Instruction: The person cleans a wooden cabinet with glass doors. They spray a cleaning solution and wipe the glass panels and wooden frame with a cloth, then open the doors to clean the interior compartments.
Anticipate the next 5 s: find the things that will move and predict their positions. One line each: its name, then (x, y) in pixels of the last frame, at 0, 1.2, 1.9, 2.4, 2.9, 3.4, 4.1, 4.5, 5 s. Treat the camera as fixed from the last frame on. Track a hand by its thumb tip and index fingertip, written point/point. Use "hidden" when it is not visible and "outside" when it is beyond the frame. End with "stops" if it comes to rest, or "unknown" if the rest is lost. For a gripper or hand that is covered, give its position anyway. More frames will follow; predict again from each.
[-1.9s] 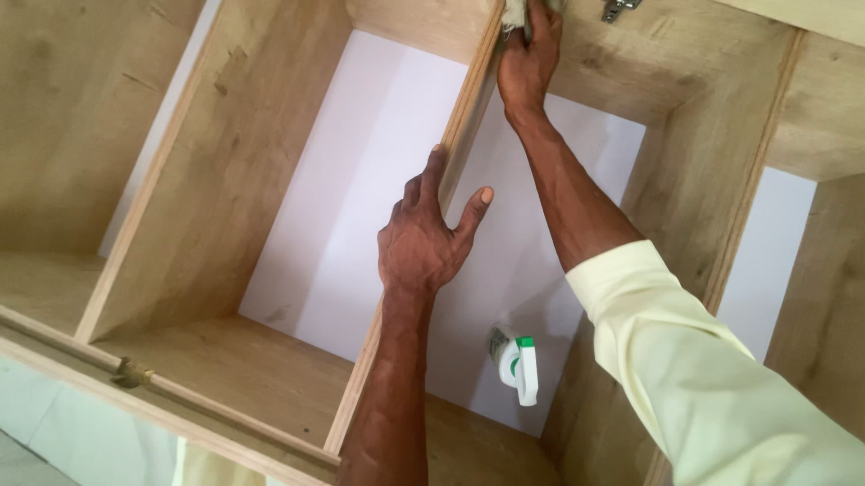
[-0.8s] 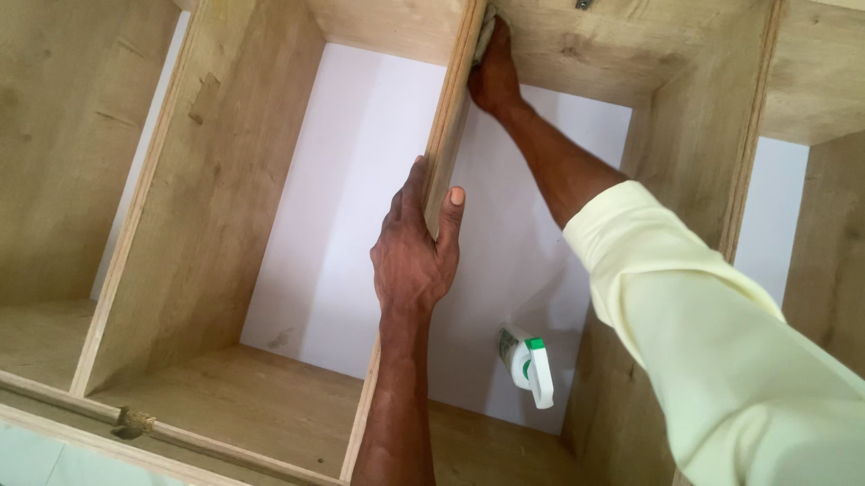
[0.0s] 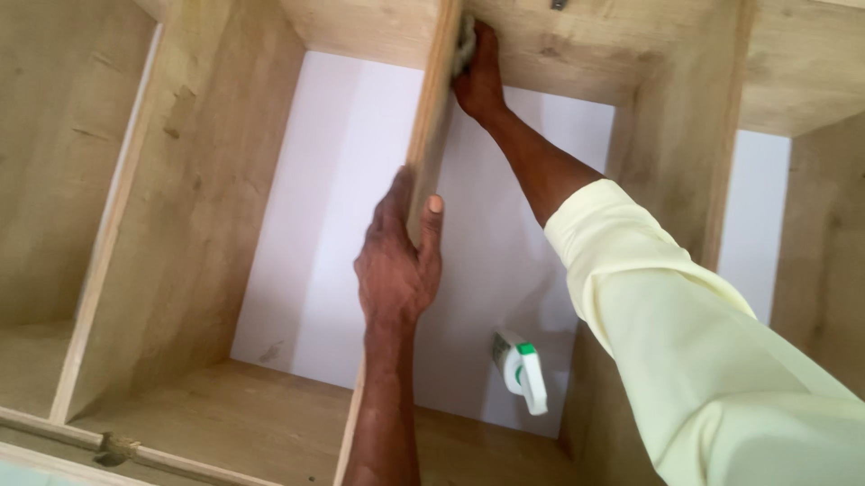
beige cleaning cloth: (464, 45) (435, 163) (643, 371) (618, 354) (622, 345) (626, 345) (626, 338) (576, 334) (394, 295)
white and green spray bottle: (515, 366) (515, 366) (515, 366) (501, 321) (508, 324) (527, 325) (528, 339) (520, 334) (520, 334)
left hand: (435, 194)/(402, 171) (414, 185)/(389, 156) (535, 430)/(487, 326) (523, 336)/(485, 308) (537, 329)/(489, 311) (544, 336)/(504, 305) (537, 358)/(498, 328) (361, 362)/(338, 338) (361, 355)/(338, 338)
right hand: (462, 37)/(465, 17) (417, 201)/(420, 190) (622, 378)/(629, 356) (606, 363)/(609, 343) (612, 353)/(615, 334) (617, 353)/(619, 334) (619, 349)/(621, 326) (560, 350)/(572, 317) (386, 300)/(389, 284)

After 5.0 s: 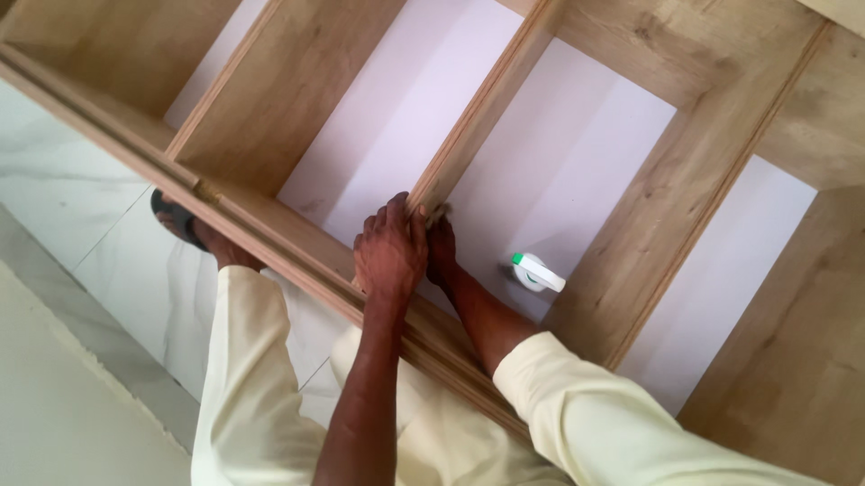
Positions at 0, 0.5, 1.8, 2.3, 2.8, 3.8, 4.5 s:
beige cleaning cloth: (437, 215) (443, 211) (483, 154) (484, 146) (448, 222) (487, 135) hidden
left hand: (419, 212)/(404, 197) (418, 211)/(402, 198) (415, 210)/(401, 200) (416, 213)/(403, 201) (416, 213)/(403, 201) (412, 213)/(399, 204) (370, 211)/(392, 201)
right hand: (430, 214)/(434, 206) (445, 196)/(440, 199) (458, 183)/(466, 178) (484, 138)/(486, 143) (430, 247)/(434, 248) (485, 137)/(497, 131) (391, 284)/(395, 262)

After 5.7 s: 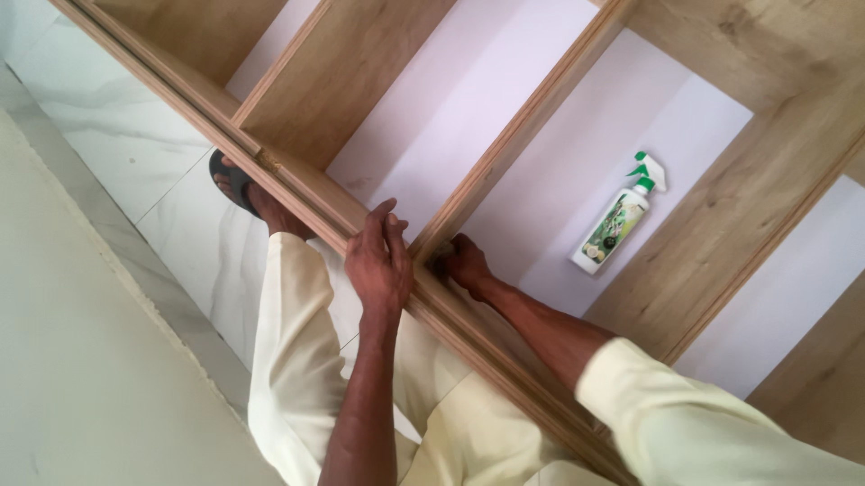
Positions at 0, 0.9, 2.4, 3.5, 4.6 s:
beige cleaning cloth: (439, 257) (445, 244) (459, 229) (586, 77) hidden
left hand: (390, 215)/(391, 201) (419, 207)/(412, 202) (424, 213)/(423, 209) (525, 111)/(503, 135) (476, 92)/(492, 96)
right hand: (434, 259)/(443, 243) (438, 250)/(444, 230) (471, 203)/(472, 200) (604, 57)/(602, 47) (443, 222)/(447, 212)

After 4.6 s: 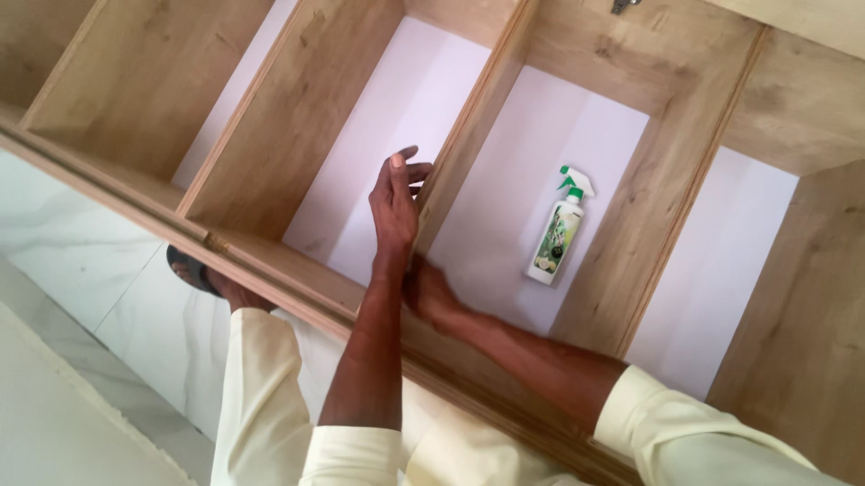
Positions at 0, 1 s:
left hand: (395, 157)/(414, 153) (362, 282)/(359, 273)
right hand: (398, 269)/(402, 258) (393, 300)/(391, 299)

